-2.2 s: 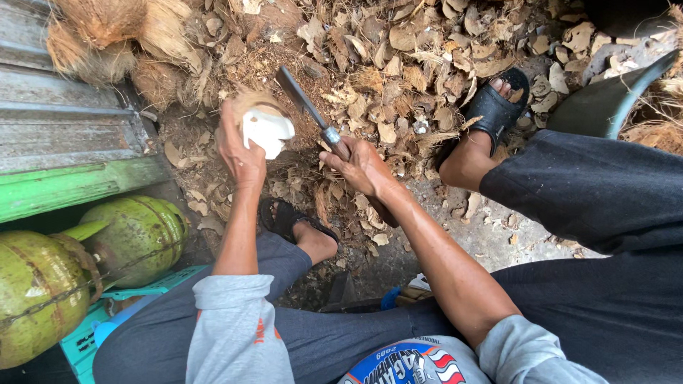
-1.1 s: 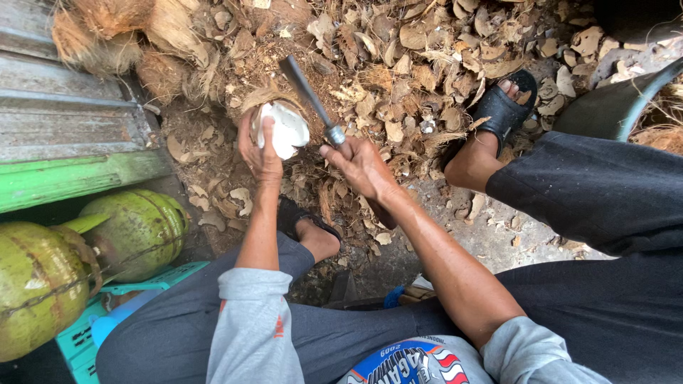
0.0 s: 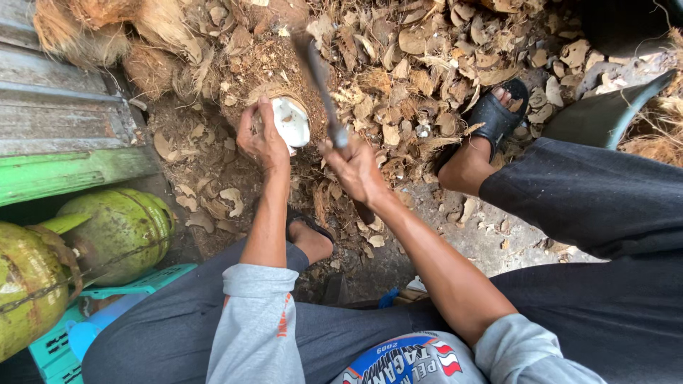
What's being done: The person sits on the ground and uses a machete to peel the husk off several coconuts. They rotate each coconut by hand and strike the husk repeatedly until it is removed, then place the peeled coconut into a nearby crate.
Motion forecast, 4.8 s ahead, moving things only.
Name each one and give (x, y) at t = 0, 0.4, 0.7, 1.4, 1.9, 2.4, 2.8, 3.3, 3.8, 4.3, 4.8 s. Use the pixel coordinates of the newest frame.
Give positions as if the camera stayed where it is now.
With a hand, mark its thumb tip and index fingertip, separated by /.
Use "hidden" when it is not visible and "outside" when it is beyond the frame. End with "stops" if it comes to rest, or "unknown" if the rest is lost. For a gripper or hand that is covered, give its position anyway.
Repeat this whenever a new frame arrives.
machete with wooden handle: (338, 134) (336, 145) (339, 145) (330, 154) (331, 148) (335, 141) (338, 144) (324, 148) (340, 132) (350, 130) (345, 123)
broken coconut piece with white flesh: (287, 119) (290, 126) (291, 115) (291, 133) (290, 125) (291, 122) (287, 130) (287, 127) (291, 130) (279, 123) (306, 137)
left hand: (263, 103)/(265, 105) (266, 105)/(267, 105) (270, 104)/(270, 102) (264, 113)/(263, 112) (264, 108)/(265, 108) (264, 109)/(263, 106) (259, 109)/(262, 107) (259, 109)/(262, 109) (263, 113)/(268, 115) (277, 138)/(246, 117) (289, 147)/(281, 116)
right hand: (330, 147)/(332, 151) (323, 155)/(342, 170) (327, 161)/(330, 164) (317, 164)/(341, 180) (321, 165)/(332, 177) (322, 156)/(332, 166) (329, 159)/(343, 169) (318, 169)/(334, 179) (334, 155)/(345, 166) (342, 150)/(354, 128) (313, 143)/(319, 98)

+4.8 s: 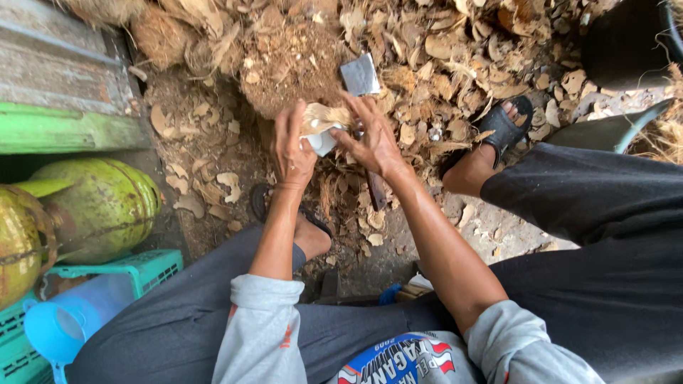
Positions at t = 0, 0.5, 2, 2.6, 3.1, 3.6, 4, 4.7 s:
machete with wooden handle: (366, 107) (366, 107) (366, 107) (366, 107) (366, 107) (366, 107) (367, 124) (417, 81)
broken coconut piece with white flesh: (321, 128) (319, 130) (303, 130) (134, 225) (177, 359) hidden hidden hidden
left hand: (299, 137)/(299, 103) (294, 135)/(293, 107) (289, 143)/(271, 121) (147, 212)/(149, 212) (141, 358)/(146, 373) (49, 227)/(28, 209) (172, 109)/(139, 75) outside
right hand: (330, 135)/(342, 91) (348, 121)/(355, 122) (310, 162)/(301, 151) (232, 215)/(212, 184) unknown

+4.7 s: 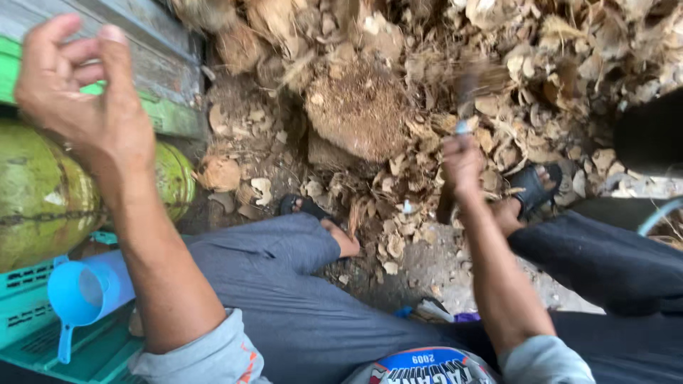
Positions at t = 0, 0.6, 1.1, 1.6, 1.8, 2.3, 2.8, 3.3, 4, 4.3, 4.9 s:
machete with wooden handle: (461, 129) (409, 151) (404, 137) (409, 131) (402, 143) (445, 122) (496, 130) (449, 131) (566, 77) (408, 145) (547, 115)
whole brown husked coconut: hidden hidden outside outside outside (354, 84) (346, 108) (349, 106) (348, 106) (359, 98) (356, 115)
left hand: (120, 48)/(91, 30) (152, 108)/(131, 98) (271, 50)/(237, 13) outside outside (354, 120)/(337, 48) (318, 78)/(319, 81) (333, 80)/(330, 71) (338, 83)/(334, 71) (352, 86)/(344, 67) (344, 86)/(329, 76)
right hand: (453, 139)/(451, 145) (409, 180)/(414, 184) (397, 172)/(404, 173) (391, 177)/(399, 177) (385, 187)/(393, 184) (406, 165)/(414, 157) (435, 150)/(442, 149) (409, 147)/(413, 152) (452, 123)/(449, 139) (384, 176)/(392, 167) (451, 134)/(447, 159)

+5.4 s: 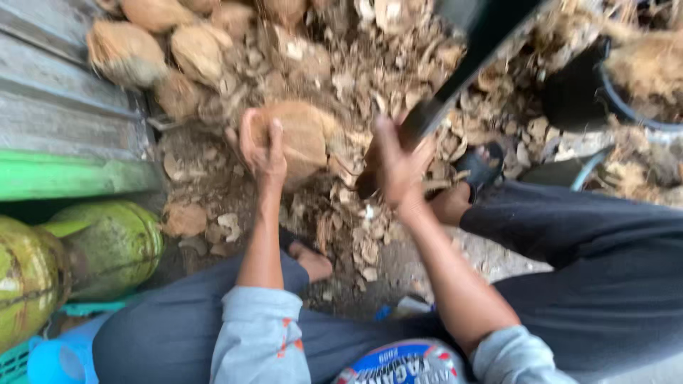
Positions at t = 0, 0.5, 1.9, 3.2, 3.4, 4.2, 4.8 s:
machete with wooden handle: (427, 113) (378, 158) (339, 170) (333, 179) (349, 151) (363, 137) (384, 120)
whole brown husked coconut: (290, 143) (291, 149) (283, 152) (268, 145) (269, 145) (271, 146) (264, 149)
left hand: (276, 127)/(258, 115) (277, 131)/(259, 118) (285, 152)/(249, 127) (238, 124)/(223, 135) (237, 123)/(224, 134) (258, 132)/(216, 149) (255, 135)/(208, 149)
right hand: (368, 149)/(370, 170) (356, 159)/(359, 159) (346, 179)/(344, 181) (332, 188)/(334, 190) (337, 167)/(348, 167) (340, 163)/(354, 181) (369, 150)/(374, 157)

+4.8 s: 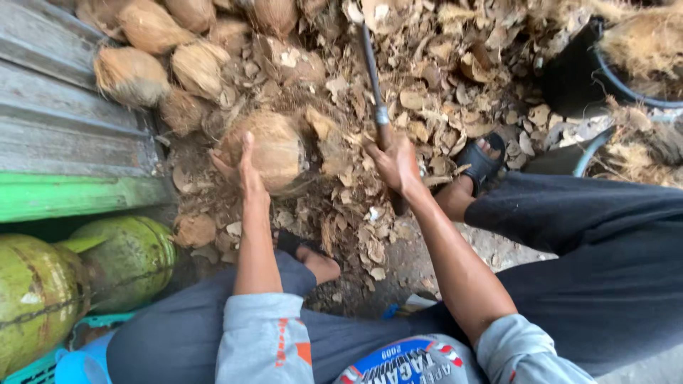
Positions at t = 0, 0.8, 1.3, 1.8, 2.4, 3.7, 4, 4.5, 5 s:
machete with wooden handle: (382, 115) (355, 139) (356, 141) (333, 156) (328, 163) (336, 159) (373, 147) (367, 133) (368, 120)
whole brown husked coconut: (265, 150) (260, 147) (273, 131) (275, 136) (276, 147) (284, 146) (286, 156) (276, 154) (271, 141)
left hand: (255, 137)/(210, 153) (281, 149)/(224, 127) (259, 119)/(228, 110) (258, 123)/(232, 119) (259, 134)/(234, 128) (272, 130)/(257, 123) (270, 136)/(256, 130) (250, 134)/(253, 135) (286, 149)/(231, 113)
right hand: (369, 146)/(374, 152) (345, 166)/(359, 170) (344, 163)/(359, 169) (326, 181)/(339, 187) (326, 183)/(339, 183) (331, 188)/(342, 186) (341, 173)/(344, 179) (341, 166)/(349, 179) (355, 152)/(358, 159)

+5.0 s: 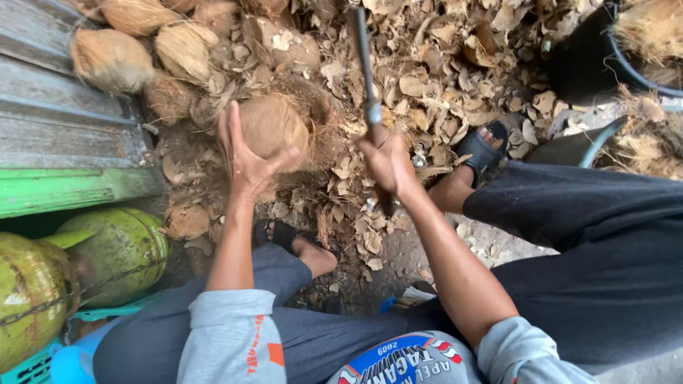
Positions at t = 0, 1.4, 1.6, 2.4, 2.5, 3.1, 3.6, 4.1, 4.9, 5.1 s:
machete with wooden handle: (374, 113) (384, 141) (384, 141) (384, 141) (384, 141) (384, 141) (384, 141) (386, 139) (337, 158) (373, 104)
tuft of coconut husk fiber: hidden (447, 127) (589, 58) hidden hidden hidden hidden hidden hidden hidden
tuft of coconut husk fiber: hidden hidden hidden (299, 196) (304, 205) (319, 201) (500, 90) (495, 73) stops
left hand: (287, 141)/(228, 102) (291, 131)/(226, 95) (292, 131)/(230, 96) (256, 128)/(234, 138) (275, 136)/(225, 129) (299, 130)/(244, 104) (275, 111)/(237, 99) (274, 115)/(244, 101) (252, 110)/(244, 121) (249, 115)/(248, 130)
right hand: (359, 145)/(362, 152) (452, 159)/(464, 151) (583, 83)/(582, 57) (301, 165)/(317, 160) (294, 184)/(320, 162) (308, 209)/(330, 189) (505, 112)/(521, 107) (395, 160)/(397, 147) (334, 179)/(341, 190) (358, 155)/(359, 168)

